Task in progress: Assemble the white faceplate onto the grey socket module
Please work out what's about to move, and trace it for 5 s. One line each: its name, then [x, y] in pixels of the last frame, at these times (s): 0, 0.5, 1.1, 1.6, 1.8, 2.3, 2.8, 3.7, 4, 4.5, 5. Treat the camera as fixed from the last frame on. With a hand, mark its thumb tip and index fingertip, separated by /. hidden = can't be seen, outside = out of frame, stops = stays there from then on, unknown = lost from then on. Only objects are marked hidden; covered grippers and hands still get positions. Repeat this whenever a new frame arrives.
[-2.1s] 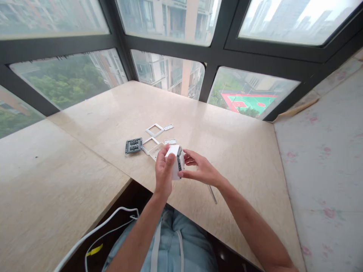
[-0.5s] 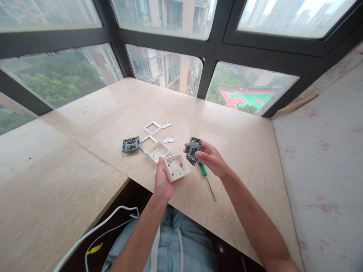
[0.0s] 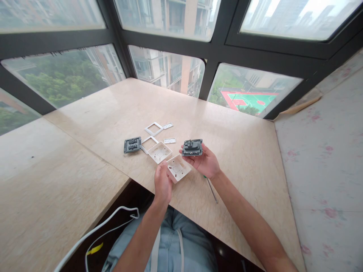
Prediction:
grey socket module with white face: [192, 148] [191, 148] [187, 151] [180, 160] [180, 160] [182, 160] [184, 160] [185, 161] [185, 161] [147, 155] [135, 170]
right hand: [200, 143]/[187, 144] [198, 146]/[187, 143] [194, 150]/[183, 146] [186, 154]/[177, 153] [186, 153]/[176, 153] [189, 149]/[177, 151] [186, 155]/[180, 154] [184, 157]/[185, 160] unknown

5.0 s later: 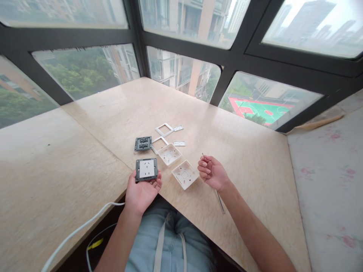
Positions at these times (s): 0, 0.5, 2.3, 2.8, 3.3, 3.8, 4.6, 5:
white plastic mounting box: [185, 175] [185, 175] [185, 175] [185, 175] [183, 167] [184, 156] [174, 146] [174, 146]
grey socket module with white face: [146, 169] [144, 164] [143, 158] stops
white plastic mounting box: [169, 155] [169, 155] [169, 155] [169, 155] [169, 155] [167, 149] [157, 142] [157, 141]
white square faceplate frame: [159, 144] [159, 144] [159, 144] [159, 144] [159, 144] [156, 140] [147, 134] [148, 133]
small metal screws: [202, 156] [196, 153] [169, 134] [169, 134] [169, 134] [169, 134] hidden hidden
left hand: [138, 170]/[152, 165] [136, 165]/[149, 159] [146, 173]/[152, 167] [150, 174]/[154, 169] [163, 178]/[164, 175] stops

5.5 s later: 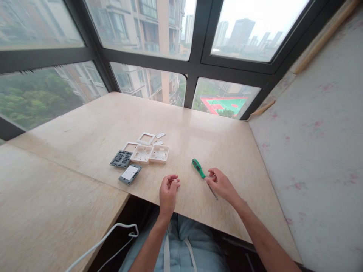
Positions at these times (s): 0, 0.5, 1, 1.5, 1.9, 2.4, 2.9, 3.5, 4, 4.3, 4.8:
green-handled screwdriver: [204, 177] [189, 160] [170, 145] stops
left hand: [177, 180]/[176, 178] [183, 187]/[187, 185] [182, 188]/[188, 187] [184, 188]/[188, 185] [186, 184]/[187, 182] [196, 176]/[197, 175] [196, 178]/[197, 178] [196, 178]/[198, 178] [194, 180]/[197, 180] [187, 179]/[190, 177] [163, 166]/[163, 158]
right hand: [208, 177]/[208, 173] [187, 157]/[187, 153] [168, 140]/[169, 137] [206, 165]/[202, 167] [241, 186]/[239, 188] [245, 185]/[246, 187] [244, 181]/[245, 183] [244, 181]/[242, 180] [241, 181]/[239, 181] [240, 182]/[238, 181] [237, 181]/[237, 181]

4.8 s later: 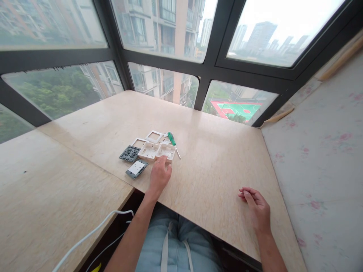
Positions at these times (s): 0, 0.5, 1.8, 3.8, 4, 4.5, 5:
white plastic mounting box: [166, 153] [165, 158] [218, 186] [219, 193] stops
grey socket module with white face: [137, 168] [137, 168] [137, 168] [137, 168] [137, 168] [138, 169] [163, 169]
left hand: [168, 165]/[169, 157] [167, 166]/[169, 162] [218, 195]/[222, 201] [186, 177]/[189, 180] [186, 177]/[188, 181] [184, 175]/[185, 179] [177, 174]/[181, 174]
right hand: [244, 190]/[243, 189] [243, 189]/[243, 189] [245, 189]/[242, 188] [140, 178]/[142, 164] [129, 182]/[135, 165] [136, 178]/[139, 169] [165, 184]/[164, 155]

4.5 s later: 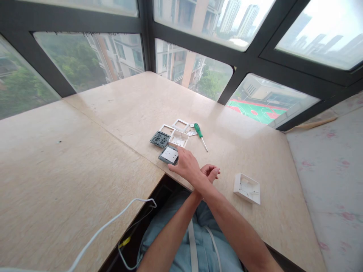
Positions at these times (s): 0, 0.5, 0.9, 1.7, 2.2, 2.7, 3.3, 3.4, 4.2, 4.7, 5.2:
grey socket module with white face: [170, 155] [205, 159] [239, 176] [259, 186] [254, 186] [252, 185] stops
left hand: [220, 167]/[217, 171] [214, 166]/[215, 166] [225, 168]/[231, 173] [266, 192]/[254, 187] [247, 185]/[240, 182] [248, 193]/[245, 173] [250, 194]/[250, 172] stops
right hand: [171, 163]/[174, 155] [211, 174]/[213, 145] [252, 191]/[261, 161] [255, 199]/[279, 176] [259, 201]/[265, 173] [258, 200]/[258, 173] [256, 200]/[257, 172] [256, 200]/[257, 172] [256, 201]/[259, 175] [256, 200]/[258, 177] unknown

